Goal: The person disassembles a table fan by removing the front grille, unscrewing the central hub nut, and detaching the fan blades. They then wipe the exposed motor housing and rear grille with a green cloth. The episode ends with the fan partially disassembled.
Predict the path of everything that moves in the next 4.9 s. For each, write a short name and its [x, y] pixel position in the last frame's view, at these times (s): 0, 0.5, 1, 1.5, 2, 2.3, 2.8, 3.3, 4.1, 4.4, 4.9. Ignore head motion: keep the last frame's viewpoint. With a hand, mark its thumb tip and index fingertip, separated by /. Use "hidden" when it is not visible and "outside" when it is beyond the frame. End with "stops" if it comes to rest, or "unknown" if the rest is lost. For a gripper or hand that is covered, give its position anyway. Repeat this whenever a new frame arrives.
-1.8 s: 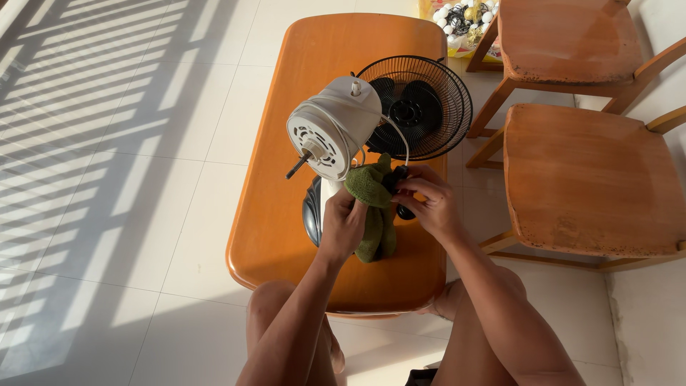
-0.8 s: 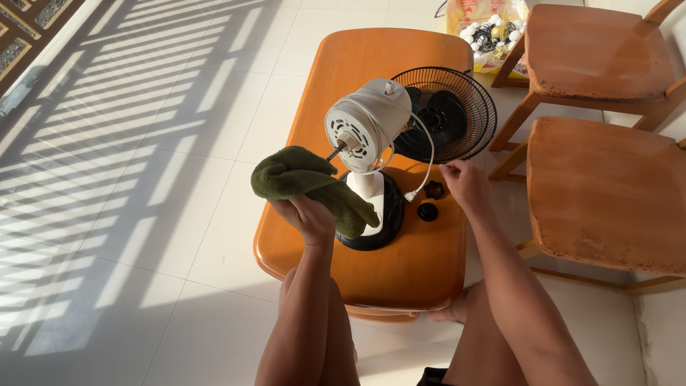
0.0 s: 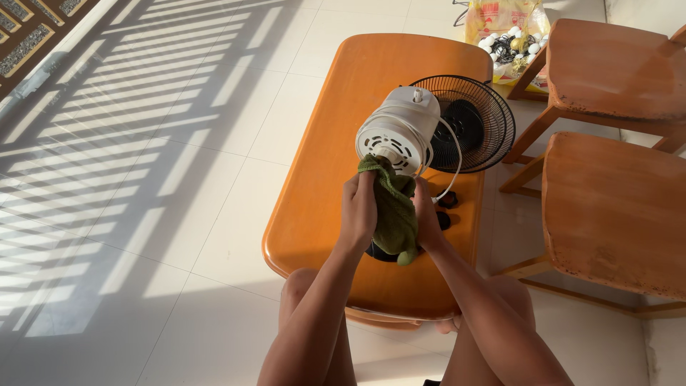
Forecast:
green cloth: [392, 206] [348, 175] [396, 207] [338, 195] [452, 199] [448, 179] [408, 194] [409, 194] [411, 208] [407, 210] [408, 213]
left hand: [371, 169]/[385, 184] [340, 167]/[352, 166] [402, 189]/[401, 181] [323, 176]/[340, 182] [384, 188]/[386, 181] [382, 173]/[390, 166] [387, 174]/[392, 169] [388, 175]/[393, 171] [391, 171]/[389, 160] [386, 168]/[385, 166] [406, 194]/[407, 187]
right hand: [391, 201]/[403, 176] [426, 181]/[444, 163] [422, 168]/[443, 144] [444, 161]/[454, 151] [545, 162]/[511, 159] [474, 171]/[460, 160] [413, 180]/[403, 161] [416, 176]/[415, 164] [419, 182]/[414, 172] [420, 179]/[414, 170] [409, 184]/[404, 181]

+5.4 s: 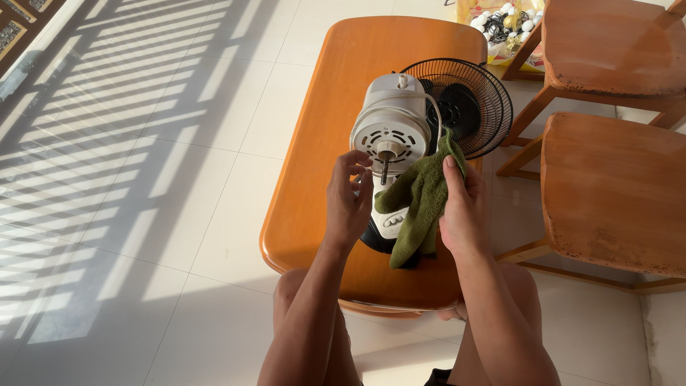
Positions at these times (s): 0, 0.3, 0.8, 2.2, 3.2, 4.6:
green cloth: [421, 198] [405, 205] [422, 193] [398, 207] [386, 188] [347, 128]
left hand: [368, 166]/[366, 158] [381, 165]/[382, 157] [339, 148]/[343, 144] [401, 178]/[371, 142] [403, 201]/[380, 199] [360, 147]/[361, 135]
right hand: [447, 160]/[435, 160] [403, 179]/[399, 169] [440, 169]/[436, 152] [409, 179]/[407, 161] [386, 223]/[384, 204] [404, 172]/[423, 139]

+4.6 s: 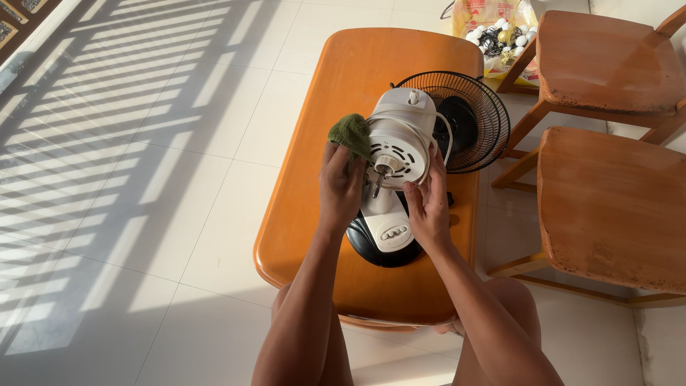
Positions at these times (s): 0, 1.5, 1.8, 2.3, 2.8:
green cloth: [350, 137] [352, 151] [354, 154] [352, 153] [356, 143]

